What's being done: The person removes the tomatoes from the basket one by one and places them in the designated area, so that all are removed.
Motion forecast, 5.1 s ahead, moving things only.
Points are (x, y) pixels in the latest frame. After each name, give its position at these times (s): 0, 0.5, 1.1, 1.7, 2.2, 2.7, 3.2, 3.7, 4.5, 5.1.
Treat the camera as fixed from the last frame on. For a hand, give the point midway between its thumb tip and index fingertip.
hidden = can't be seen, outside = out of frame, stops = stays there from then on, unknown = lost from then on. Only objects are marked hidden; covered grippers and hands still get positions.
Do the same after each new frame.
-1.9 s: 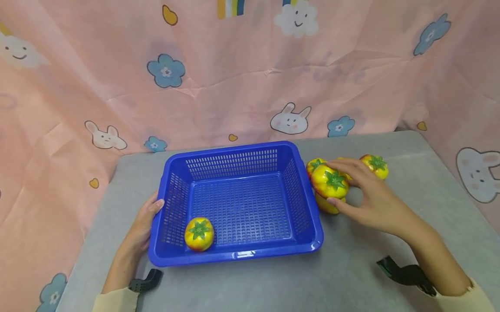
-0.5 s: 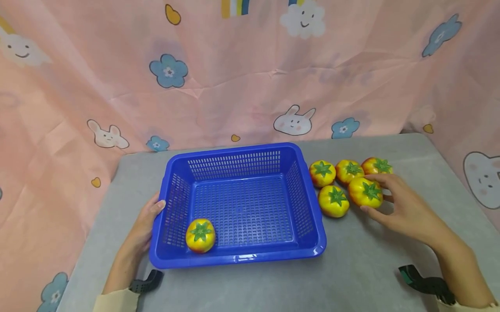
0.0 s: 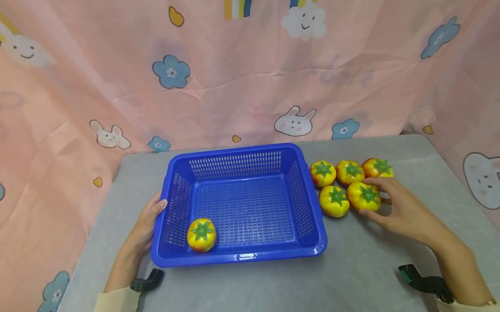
right hand: (368, 197) (364, 198) (364, 197) (370, 189) (354, 189) (333, 182) (314, 180) (300, 176) (268, 176) (241, 180)

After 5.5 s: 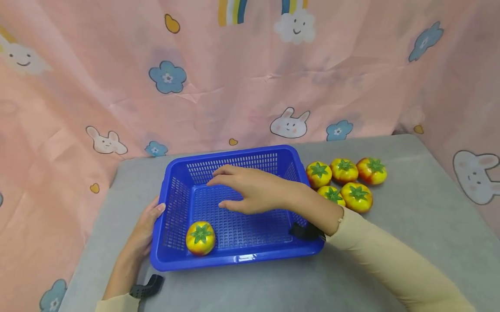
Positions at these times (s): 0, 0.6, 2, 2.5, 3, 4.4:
yellow-red tomato with green top: (201, 238) (201, 238) (196, 240) (195, 238) (199, 236) (206, 217)
right hand: (222, 197) (205, 221) (203, 241) (202, 238) (204, 238) (209, 220)

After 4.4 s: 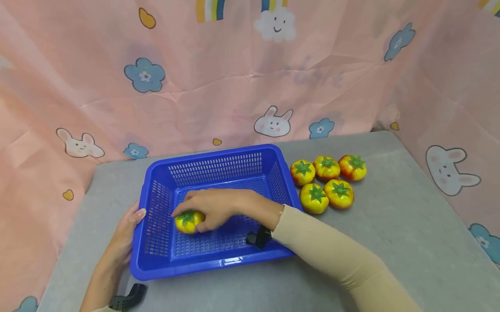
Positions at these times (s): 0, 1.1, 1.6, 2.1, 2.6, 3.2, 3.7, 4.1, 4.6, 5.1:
yellow-red tomato with green top: (190, 220) (219, 190) (244, 181) (259, 180) (285, 176) (312, 176) (323, 170) (334, 169) (351, 177) (363, 176)
right hand: (193, 223) (222, 193) (247, 185) (264, 181) (290, 177) (316, 177) (327, 171) (337, 171) (354, 179) (366, 177)

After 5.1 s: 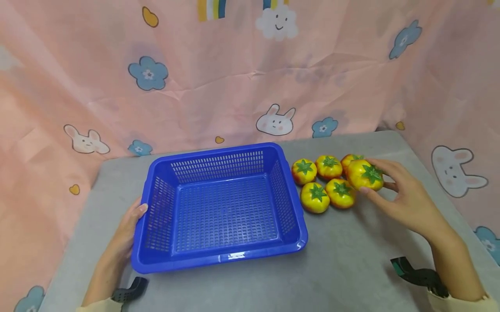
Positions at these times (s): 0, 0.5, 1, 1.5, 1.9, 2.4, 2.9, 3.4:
yellow-red tomato with green top: (365, 176) (367, 181) (370, 184) (371, 188) (372, 189) (370, 193) stops
right hand: (368, 177) (370, 182) (373, 185) (372, 187) stops

